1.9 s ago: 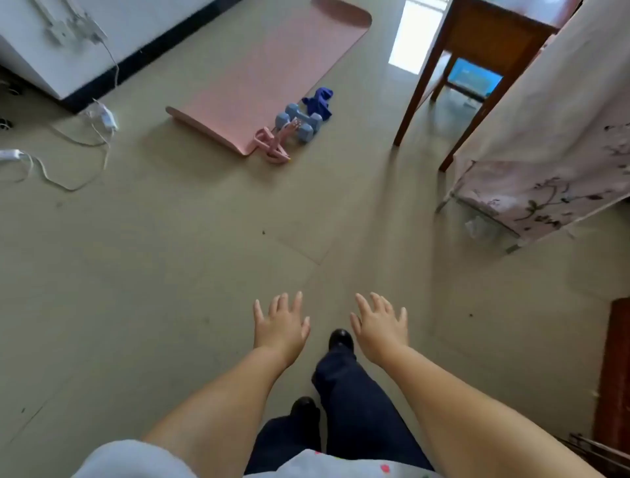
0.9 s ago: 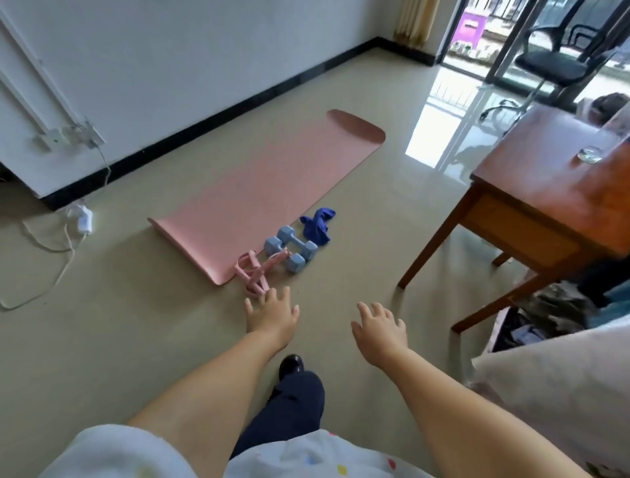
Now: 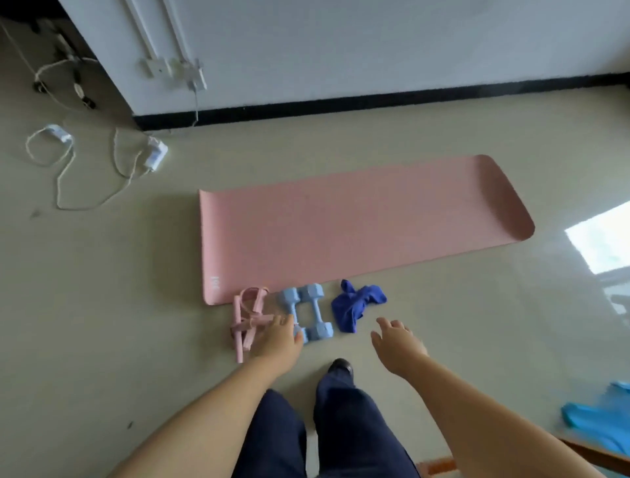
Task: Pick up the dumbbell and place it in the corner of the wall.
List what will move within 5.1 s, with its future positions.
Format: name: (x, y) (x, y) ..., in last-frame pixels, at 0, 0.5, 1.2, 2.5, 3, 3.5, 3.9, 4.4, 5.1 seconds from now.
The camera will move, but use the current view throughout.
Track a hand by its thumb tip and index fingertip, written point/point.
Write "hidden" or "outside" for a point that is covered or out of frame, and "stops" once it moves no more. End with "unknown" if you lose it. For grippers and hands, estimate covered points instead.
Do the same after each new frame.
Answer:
light blue dumbbell: (294, 314) (294, 314) (294, 317) (344, 314) (515, 281) (622, 212) outside outside outside
light blue dumbbell: (318, 311) (318, 311) (318, 314) (426, 350) (582, 355) outside outside outside outside
left hand: (298, 329)/(293, 318) (302, 306)/(297, 308) (298, 310)/(297, 314) (353, 314)/(351, 318) (498, 284)/(500, 286) (600, 224)/(601, 224) outside outside outside
right hand: (377, 332)/(379, 319) (322, 305)/(324, 301) (312, 308)/(312, 311) (412, 338)/(417, 344) (560, 336)/(567, 341) outside outside outside outside

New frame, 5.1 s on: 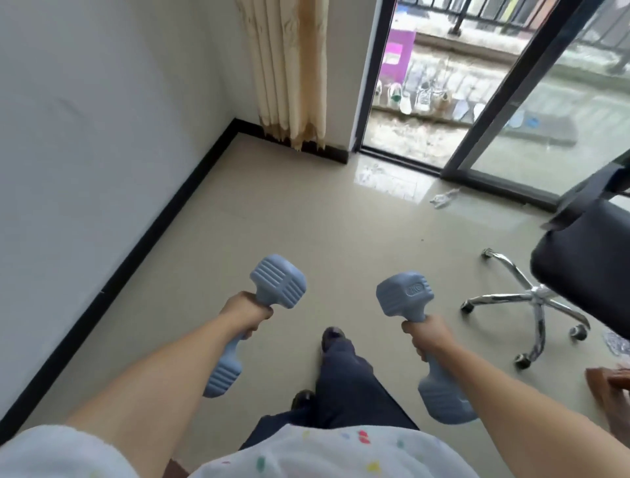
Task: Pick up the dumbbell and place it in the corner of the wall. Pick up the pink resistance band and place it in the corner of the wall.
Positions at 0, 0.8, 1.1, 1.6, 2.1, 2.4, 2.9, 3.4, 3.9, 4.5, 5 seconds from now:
light blue dumbbell: (249, 323) (261, 76) (279, 43) (308, 96) (322, 149) (323, 155) (324, 141) (324, 141) (324, 141) hidden hidden
light blue dumbbell: (427, 345) (378, 174) (372, 155) (354, 181) (343, 200) (335, 198) stops
left hand: (263, 315)/(261, 316) (269, 115)/(268, 115) (283, 86)/(283, 87) (306, 128)/(304, 127) (321, 168)/(320, 168) (323, 173)/(322, 172) (322, 165)/(321, 165) (321, 101)/(324, 98) (317, 46)/(315, 41) (283, 70)/(268, 69) (306, 180)/(291, 195)
right hand: (409, 332)/(413, 335) (359, 128)/(360, 128) (355, 102)/(356, 103) (345, 141)/(346, 139) (337, 172)/(339, 171) (332, 173)/(333, 171) (334, 165)/(340, 167) (334, 97)/(340, 97) (330, 48)/(335, 46) (303, 61)/(293, 58) (293, 149)/(271, 151)

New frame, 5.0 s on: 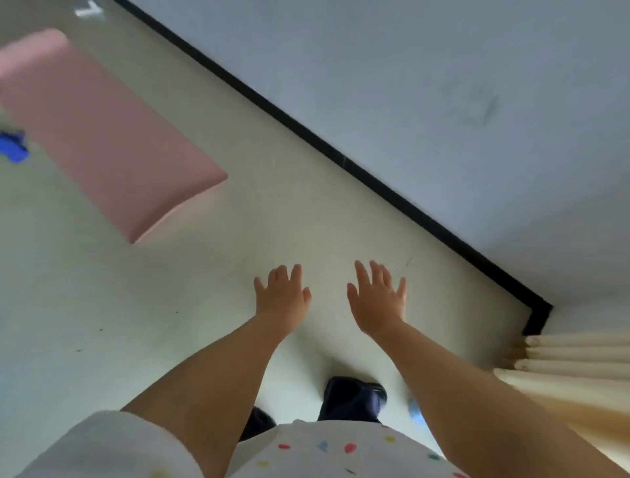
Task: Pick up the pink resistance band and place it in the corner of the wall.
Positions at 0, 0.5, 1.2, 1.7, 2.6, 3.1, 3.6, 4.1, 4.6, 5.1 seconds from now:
left hand: (304, 286)/(295, 264) (41, 318)/(32, 307) outside outside outside outside outside outside outside outside
right hand: (351, 282)/(360, 257) (114, 285)/(125, 262) outside outside outside outside outside outside outside outside

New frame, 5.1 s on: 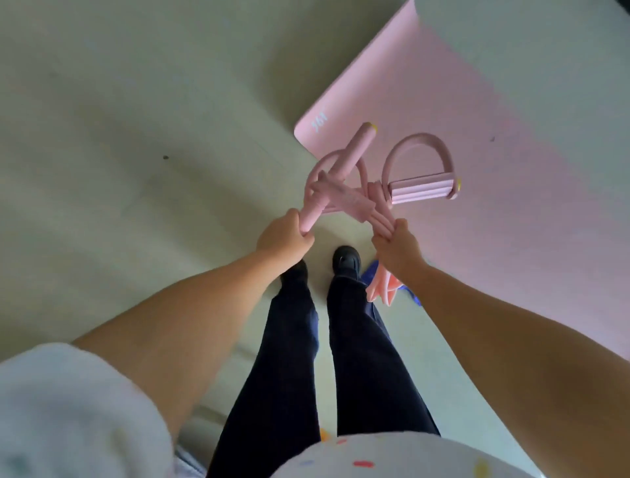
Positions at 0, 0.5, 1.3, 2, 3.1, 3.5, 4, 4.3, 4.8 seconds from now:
pink resistance band: (364, 205) (419, 290) outside outside outside outside outside outside outside
left hand: (305, 233)/(297, 226) (341, 299)/(338, 288) outside outside outside outside outside outside outside
right hand: (379, 236)/(387, 234) (421, 348)/(433, 352) outside outside outside outside outside outside outside

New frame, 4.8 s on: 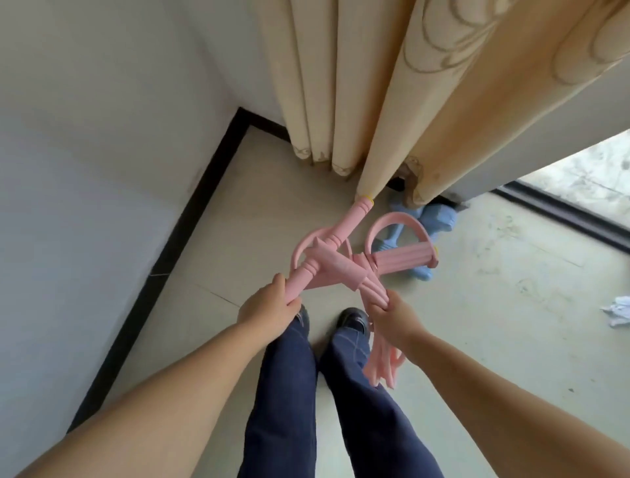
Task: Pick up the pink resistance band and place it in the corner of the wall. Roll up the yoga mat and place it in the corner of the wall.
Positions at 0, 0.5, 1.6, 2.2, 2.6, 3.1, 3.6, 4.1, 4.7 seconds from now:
pink resistance band: (356, 273) (349, 210) (351, 218) (351, 218) (351, 218) hidden hidden hidden hidden
left hand: (297, 293)/(282, 291) (311, 220)/(303, 216) (182, 282)/(166, 245) outside outside outside outside outside outside
right hand: (371, 305)/(371, 303) (347, 229)/(351, 227) (226, 245)/(240, 209) outside outside unknown

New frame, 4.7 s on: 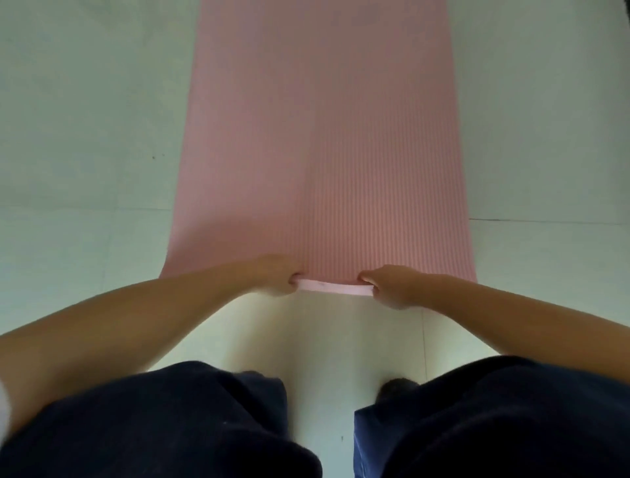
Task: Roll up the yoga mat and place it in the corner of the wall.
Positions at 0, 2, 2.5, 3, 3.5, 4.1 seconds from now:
pink yoga mat: (320, 148) (320, 187) (319, 183) (319, 172) (320, 165) (321, 159)
left hand: (292, 281)/(290, 283) (276, 322)/(288, 296) (303, 305)/(325, 275) (264, 284)/(277, 258) (271, 275)/(293, 240) (299, 275)/(309, 217)
right hand: (374, 285)/(359, 281) (358, 294)/(367, 294) (363, 269)/(356, 261) (388, 310)/(354, 271) (378, 283)/(359, 244) (365, 244)/(351, 224)

